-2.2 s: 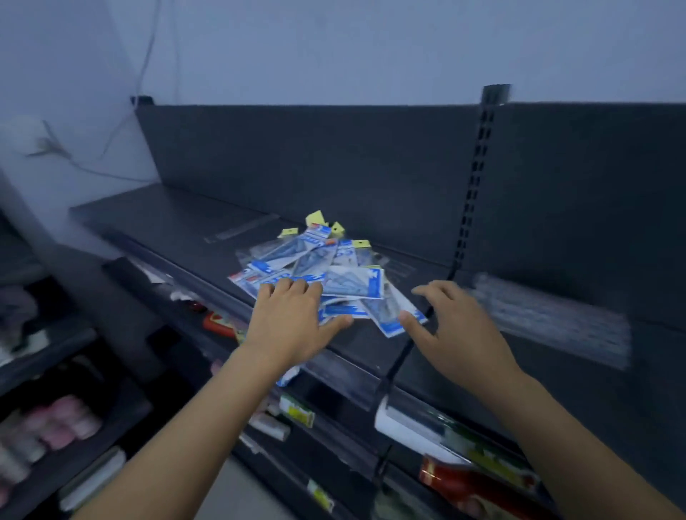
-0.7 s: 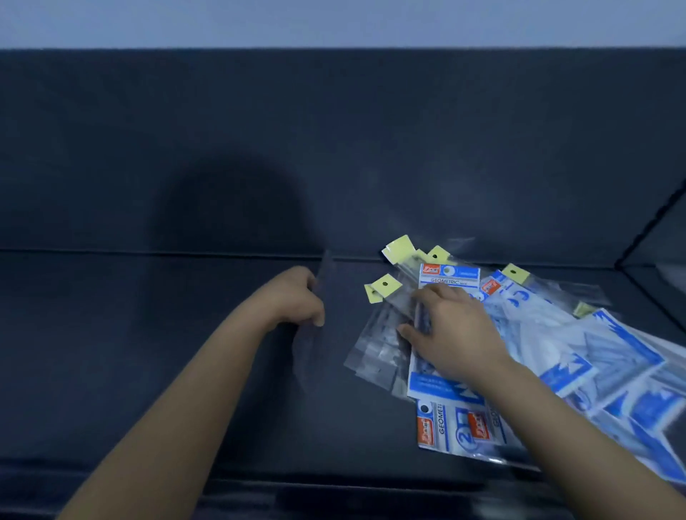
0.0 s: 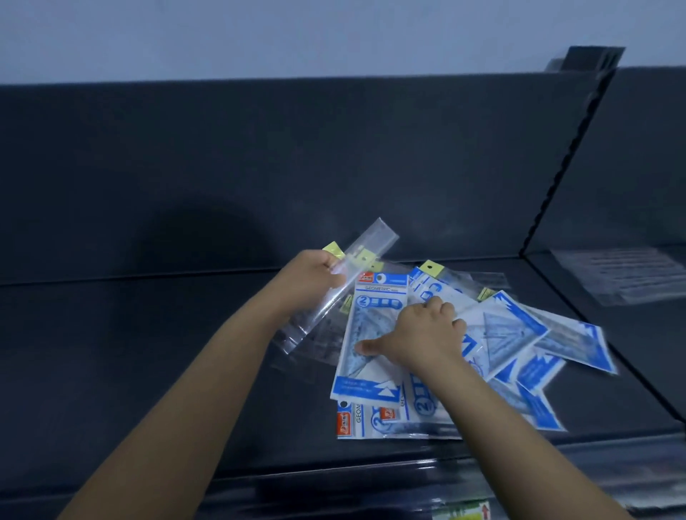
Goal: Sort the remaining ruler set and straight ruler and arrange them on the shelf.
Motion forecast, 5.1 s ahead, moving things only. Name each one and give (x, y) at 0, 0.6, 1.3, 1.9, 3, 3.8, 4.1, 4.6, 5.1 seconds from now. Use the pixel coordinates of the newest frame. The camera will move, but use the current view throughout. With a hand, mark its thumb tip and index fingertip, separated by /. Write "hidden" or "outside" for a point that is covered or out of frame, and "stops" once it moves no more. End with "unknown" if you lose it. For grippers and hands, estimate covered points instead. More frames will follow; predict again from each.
clear sleeved ruler: (337, 285) (384, 216) outside (674, 292) outside hidden hidden hidden hidden
blue set square pack: (372, 338) (415, 290) outside outside outside outside outside outside outside
left hand: (340, 277)/(340, 282) (371, 230)/(381, 232) (664, 281)/(674, 274) (658, 295)/(648, 285) outside outside outside outside outside
right hand: (353, 341)/(412, 315) (421, 288)/(426, 280) outside outside outside outside outside outside outside

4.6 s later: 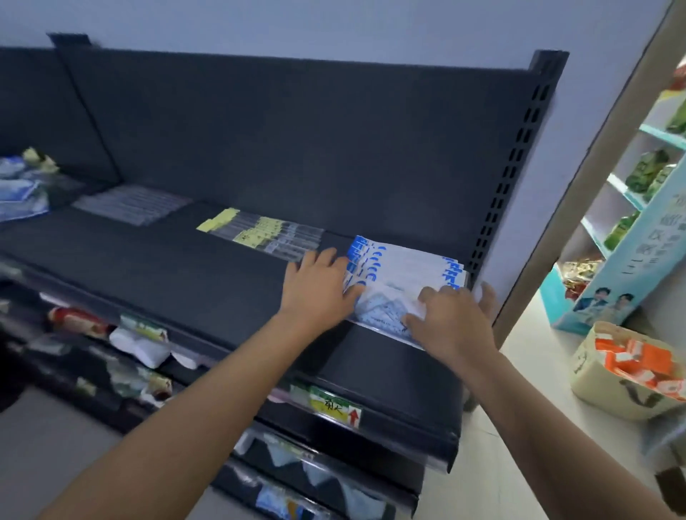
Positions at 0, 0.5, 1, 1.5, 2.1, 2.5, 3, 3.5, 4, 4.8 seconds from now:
blue set square pack: (391, 313) (378, 323) hidden hidden hidden hidden hidden hidden hidden hidden
left hand: (364, 283)/(347, 254) (220, 304)/(190, 274) outside outside outside outside outside outside outside/(15, 154) outside
right hand: (408, 307)/(423, 302) (247, 314)/(278, 263) outside outside outside outside outside outside outside/(7, 146) (6, 156)/(31, 148)

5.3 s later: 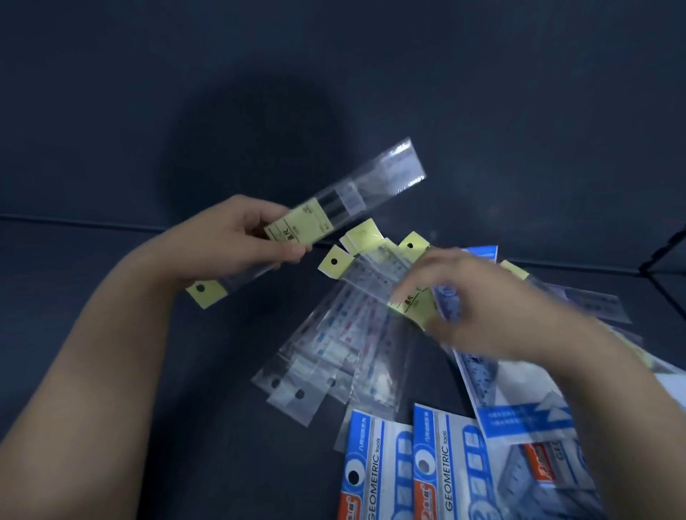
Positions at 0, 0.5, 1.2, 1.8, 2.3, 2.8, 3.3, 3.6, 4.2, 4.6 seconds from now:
yellow-label ruler: (309, 221) (307, 197) (319, 197) (328, 201) (329, 201) (278, 150) (308, 166) (364, 198) outside hidden
clear sleeved ruler: (377, 370) (317, 337) (298, 337) (319, 349) (285, 366) (337, 271) (377, 230) (444, 241) hidden hidden
left hand: (312, 252)/(311, 253) (308, 226)/(315, 226) (317, 227)/(326, 226) (325, 231)/(335, 231) (325, 235)/(337, 234) (292, 184)/(300, 180) (313, 182)/(329, 187) (373, 208)/(395, 215) outside unknown
right hand: (425, 321)/(381, 303) (335, 338)/(313, 305) (320, 344)/(326, 326) (341, 369)/(352, 328) (334, 383)/(318, 347) (346, 253)/(329, 238) (385, 250)/(377, 221) (477, 285)/(473, 257) unknown

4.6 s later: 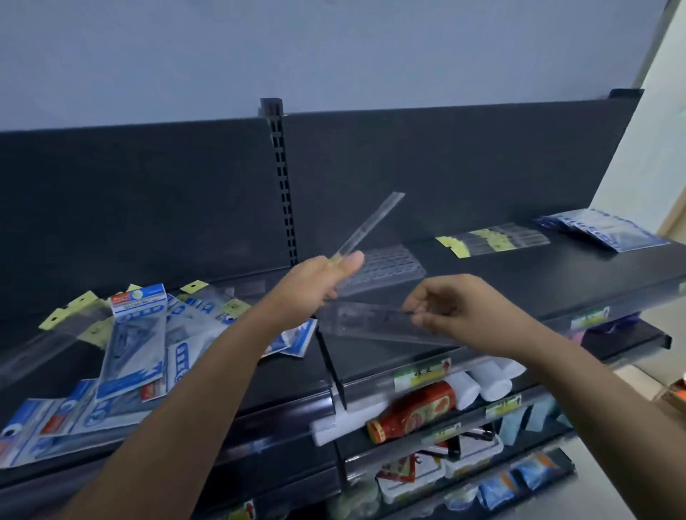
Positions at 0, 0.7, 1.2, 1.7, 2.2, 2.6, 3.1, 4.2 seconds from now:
yellow-label ruler: (343, 253) (355, 243) (369, 250) (395, 245) (467, 244) (555, 236) (543, 232) (566, 234)
clear sleeved ruler: (384, 323) (380, 279) (383, 281) (394, 278) (394, 278) (394, 278) (394, 278) hidden
left hand: (365, 257)/(337, 282) (356, 280)/(344, 270) (359, 281)/(349, 275) (383, 266)/(375, 259) (439, 259)/(432, 258) (507, 254)/(496, 252) (491, 250)/(483, 246) (442, 277)/(362, 275)
right hand: (411, 319)/(407, 314) (399, 272)/(399, 271) (401, 271)/(398, 273) (427, 248)/(424, 239) (508, 247)/(506, 235) (568, 238)/(570, 228) (545, 242)/(536, 234) (441, 270)/(423, 237)

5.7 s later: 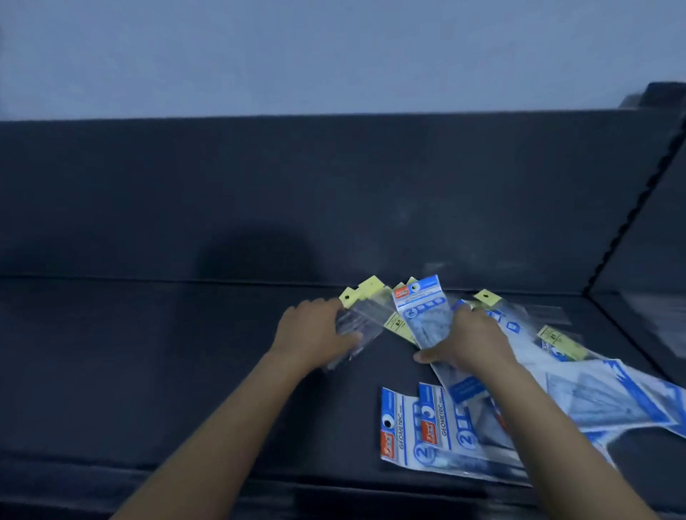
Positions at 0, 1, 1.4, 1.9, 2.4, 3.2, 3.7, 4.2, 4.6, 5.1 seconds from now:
blue set square pack: (437, 332) (684, 387) outside outside outside outside outside outside outside outside
yellow-label ruler: (394, 324) (445, 316) outside outside outside outside outside outside outside hidden
left hand: (358, 332)/(341, 312) (455, 323)/(447, 323) outside outside outside outside outside outside outside outside
right hand: (413, 358)/(454, 322) outside outside outside outside outside outside outside outside outside

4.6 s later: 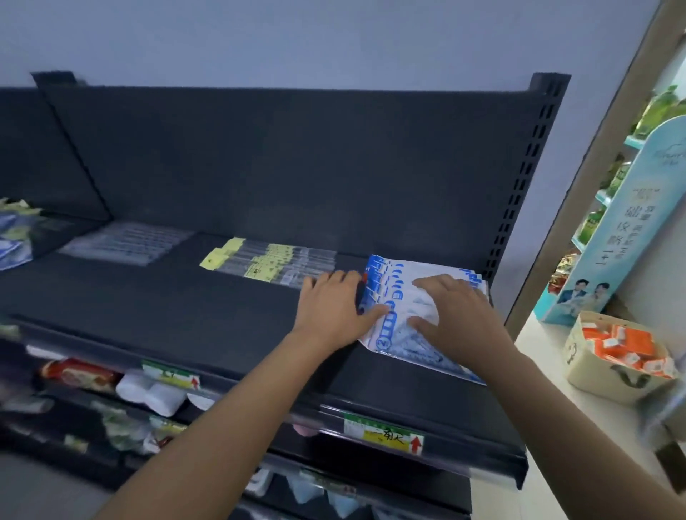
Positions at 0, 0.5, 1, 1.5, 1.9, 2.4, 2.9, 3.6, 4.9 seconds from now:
blue set square pack: (423, 343) (342, 326) hidden hidden hidden hidden hidden hidden hidden
blue set square pack: outside outside outside outside outside outside outside outside (8, 288)
yellow-label ruler: hidden hidden outside outside outside outside outside outside (12, 321)
left hand: (387, 305)/(359, 275) (121, 288)/(92, 269) outside outside outside outside outside outside (0, 287)/outside
right hand: (409, 312)/(412, 275) (135, 295)/(156, 246) outside outside outside outside outside outside (12, 314)/(4, 311)

